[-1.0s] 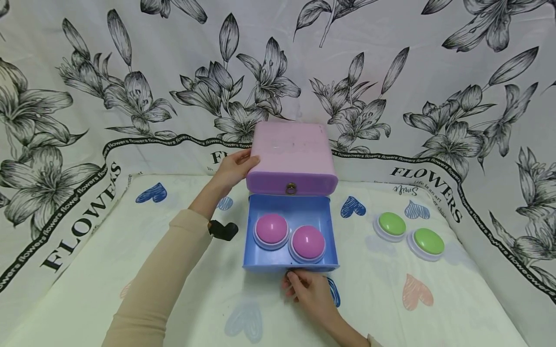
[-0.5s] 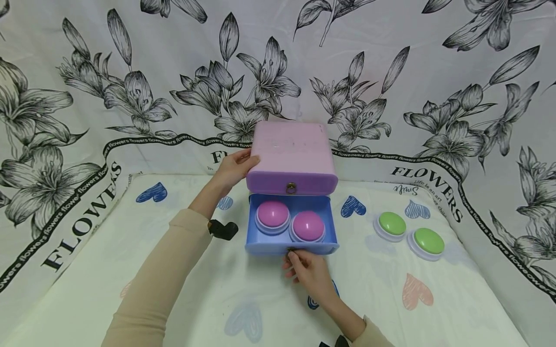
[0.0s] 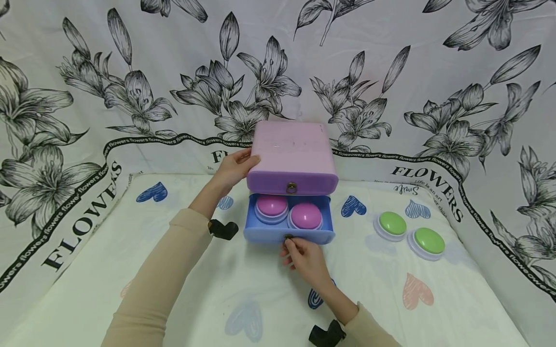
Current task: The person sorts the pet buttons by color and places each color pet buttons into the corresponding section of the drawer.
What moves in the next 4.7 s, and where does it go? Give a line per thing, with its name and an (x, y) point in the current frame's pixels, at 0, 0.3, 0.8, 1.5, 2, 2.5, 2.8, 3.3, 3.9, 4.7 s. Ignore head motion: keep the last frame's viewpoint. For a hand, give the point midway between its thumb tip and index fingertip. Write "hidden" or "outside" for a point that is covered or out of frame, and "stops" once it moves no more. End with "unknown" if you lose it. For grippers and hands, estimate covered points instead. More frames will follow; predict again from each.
blue drawer: (289, 223) (289, 219) (291, 216) (290, 211) (290, 207) stops
right hand: (277, 247) (277, 240) (278, 236) (277, 224) (277, 217) (277, 213) (277, 212) (277, 212) (277, 213) (284, 227)

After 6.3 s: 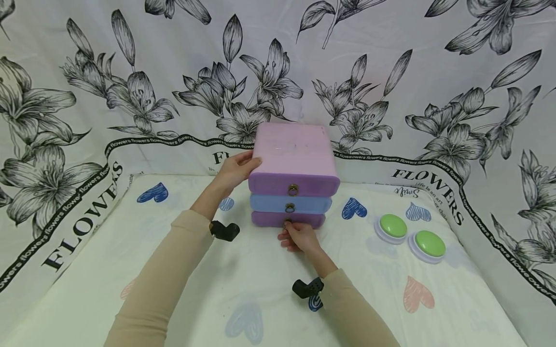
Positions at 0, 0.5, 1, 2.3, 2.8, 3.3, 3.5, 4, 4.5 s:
purple drawer: (288, 220) (289, 220) (288, 221) (289, 226) (288, 230) (287, 234) (287, 237) (288, 241) (288, 246)
right hand: (278, 229) (278, 231) (278, 232) (278, 242) (278, 253) (277, 263) (277, 268) (278, 277) (280, 288)

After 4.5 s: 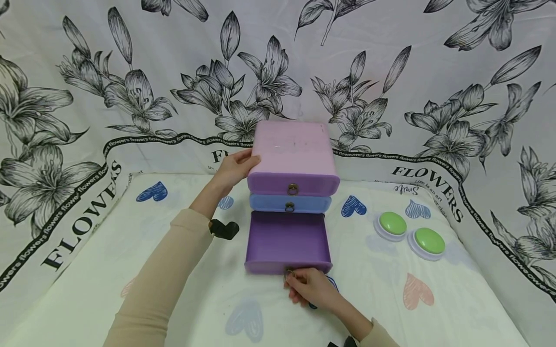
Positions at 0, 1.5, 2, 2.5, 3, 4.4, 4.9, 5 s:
right hand: (280, 286) (282, 297) (288, 298) (307, 279) (343, 240) (395, 216) (391, 221) (390, 221)

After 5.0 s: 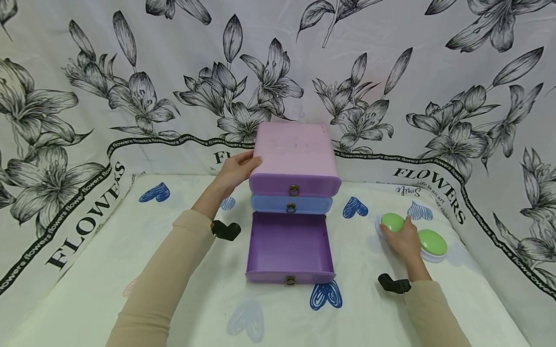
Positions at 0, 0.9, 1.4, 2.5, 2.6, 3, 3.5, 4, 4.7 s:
green pet button: (392, 226) (384, 223) (363, 223) (309, 235) (304, 236) (290, 239) (276, 239) stops
right hand: (392, 222) (383, 219) (360, 219) (304, 232) (299, 234) (283, 237) (269, 237) (263, 237) (263, 236)

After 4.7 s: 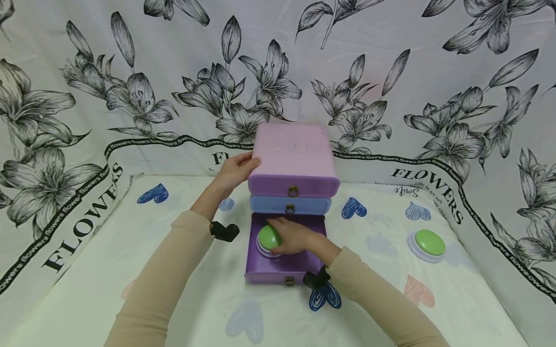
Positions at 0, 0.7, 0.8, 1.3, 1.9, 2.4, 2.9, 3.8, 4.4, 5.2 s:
green pet button: (428, 245) (428, 245) (428, 245) (428, 245) (428, 245) (428, 245) (428, 245) (428, 244) (427, 243) (394, 229)
right hand: (262, 237) (269, 240) (273, 240) (294, 247) (336, 230) (377, 215) (415, 218) (430, 241) (428, 241) (391, 223)

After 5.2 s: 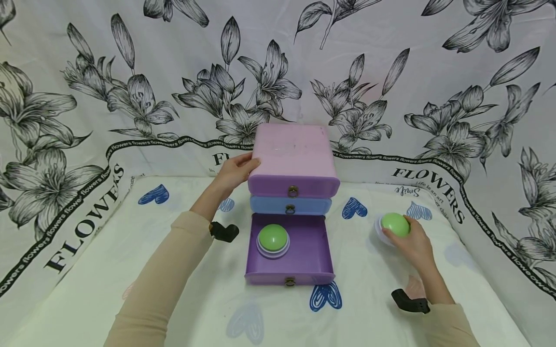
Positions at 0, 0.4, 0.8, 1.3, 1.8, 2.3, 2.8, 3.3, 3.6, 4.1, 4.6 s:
green pet button: (394, 228) (372, 226) (352, 228) (332, 236) (315, 246) (307, 248) stops
right hand: (392, 223) (369, 221) (348, 225) (326, 234) (308, 244) (300, 247) (296, 251) (297, 250) (296, 249) (294, 247) (298, 265)

